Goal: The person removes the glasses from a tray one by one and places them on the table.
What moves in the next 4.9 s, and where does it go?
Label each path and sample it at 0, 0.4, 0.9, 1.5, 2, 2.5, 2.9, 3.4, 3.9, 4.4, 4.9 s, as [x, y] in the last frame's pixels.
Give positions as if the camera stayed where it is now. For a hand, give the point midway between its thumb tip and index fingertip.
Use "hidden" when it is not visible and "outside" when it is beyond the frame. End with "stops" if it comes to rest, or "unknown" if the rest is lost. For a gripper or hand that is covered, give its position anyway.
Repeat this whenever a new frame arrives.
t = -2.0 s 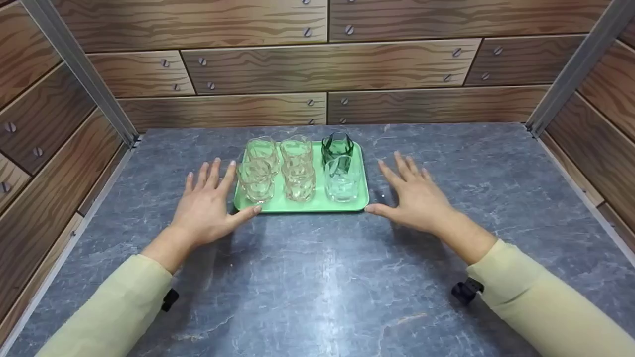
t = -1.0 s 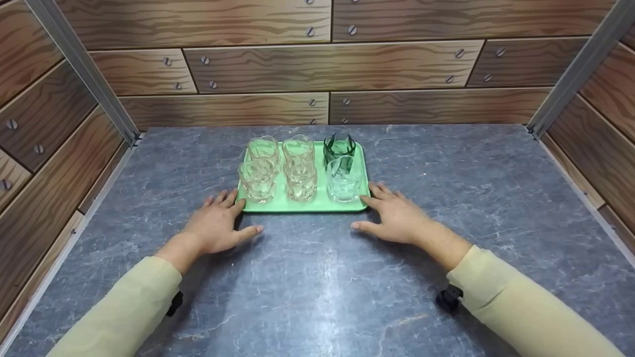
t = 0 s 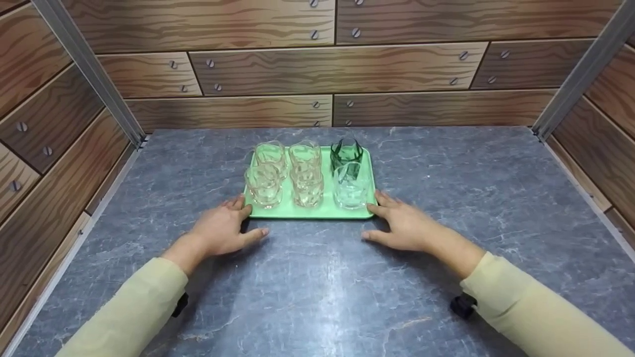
green plastic tray: [311, 183] [314, 189] [320, 198] [327, 210] [332, 219] [335, 223] stops
clear glass tumbler: [351, 185] [356, 192] [364, 201] [374, 214] [382, 223] [386, 228] stops
dark smoky glass tumbler: [346, 157] [351, 162] [357, 169] [366, 180] [373, 188] [376, 192] stops
pink-tinted glass tumbler: [308, 185] [312, 192] [317, 201] [325, 214] [332, 224] [334, 229] stops
amber-tinted glass tumbler: [306, 159] [310, 163] [314, 171] [321, 183] [327, 191] stops
pale tinted glass tumbler: [264, 186] [267, 193] [271, 202] [277, 216] [282, 227] [284, 231] stops
pale tinted glass tumbler: [270, 160] [273, 164] [277, 172] [283, 183] [288, 192] stops
left hand: [271, 221] [273, 229] [277, 241] [282, 257] [286, 269] [284, 268] [283, 246] stops

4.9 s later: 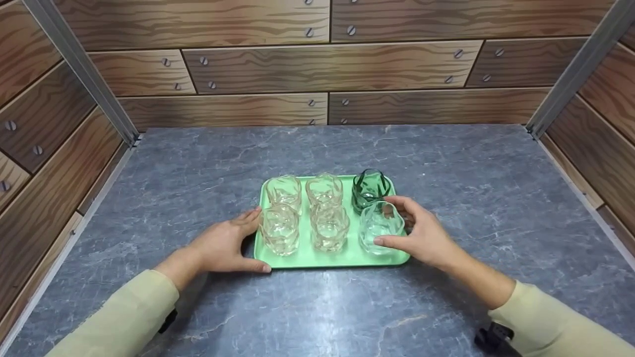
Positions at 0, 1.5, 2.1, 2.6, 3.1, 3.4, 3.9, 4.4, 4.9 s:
clear glass tumbler: [380, 228] [424, 181] [423, 155] [417, 157] [414, 162] stops
right hand: [386, 223] [431, 176] [431, 149] [427, 151] [422, 156] [421, 158] [419, 160] [422, 158] [412, 153]

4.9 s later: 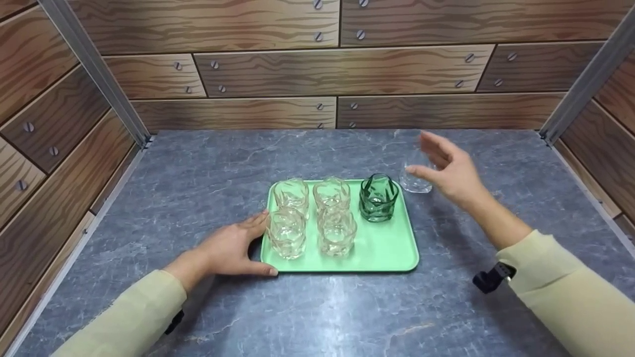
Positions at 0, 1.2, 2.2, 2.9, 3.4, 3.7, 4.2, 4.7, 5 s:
dark smoky glass tumbler: [378, 197] [378, 197] [376, 204] [389, 201] [415, 183] [432, 174] [459, 161] [474, 158] [476, 160]
right hand: [421, 158] [382, 194] [380, 201] [392, 197] [420, 179] [438, 169] [466, 156] [480, 152] [483, 154]

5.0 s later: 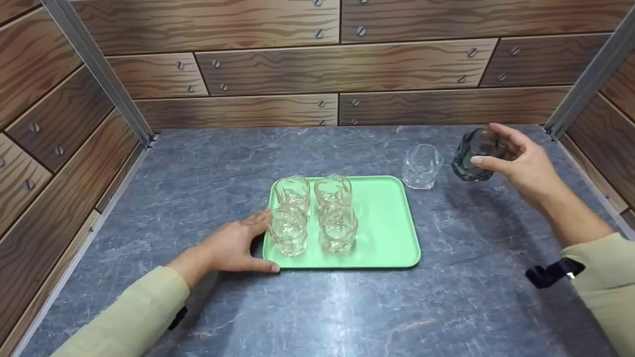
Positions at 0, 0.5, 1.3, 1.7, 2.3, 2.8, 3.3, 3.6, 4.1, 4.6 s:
dark smoky glass tumbler: [477, 155] [474, 159] [464, 167] stops
right hand: [486, 149] [483, 152] [473, 160] [469, 160] [469, 162] [475, 158] [461, 148] [420, 168] [372, 206] [351, 224]

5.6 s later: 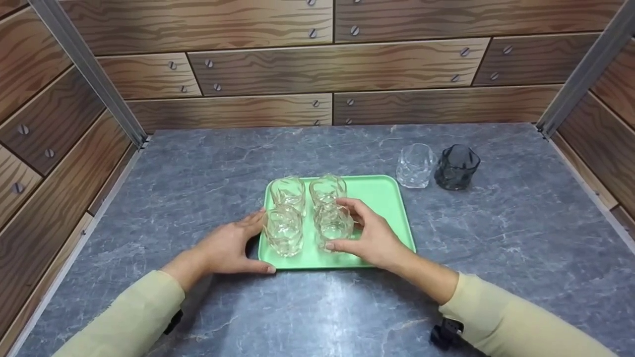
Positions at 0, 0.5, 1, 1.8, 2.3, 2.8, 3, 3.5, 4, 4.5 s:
pink-tinted glass tumbler: [333, 228] [334, 228] [335, 231] [360, 220] [394, 198] [418, 192] [424, 193] [430, 194] stops
right hand: [339, 225] [339, 224] [339, 227] [364, 218] [400, 195] [423, 185] [429, 185] [435, 187] [435, 191] [434, 193]

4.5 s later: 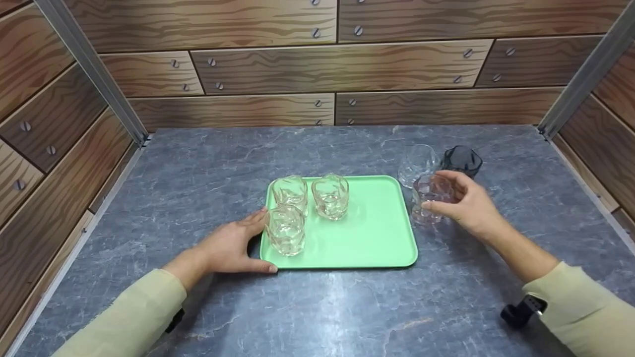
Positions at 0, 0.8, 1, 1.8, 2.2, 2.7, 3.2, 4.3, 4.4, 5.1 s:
right hand: [436, 193] [434, 195] [436, 195] [428, 168] [378, 171] [346, 183] [338, 191] [336, 193] stops

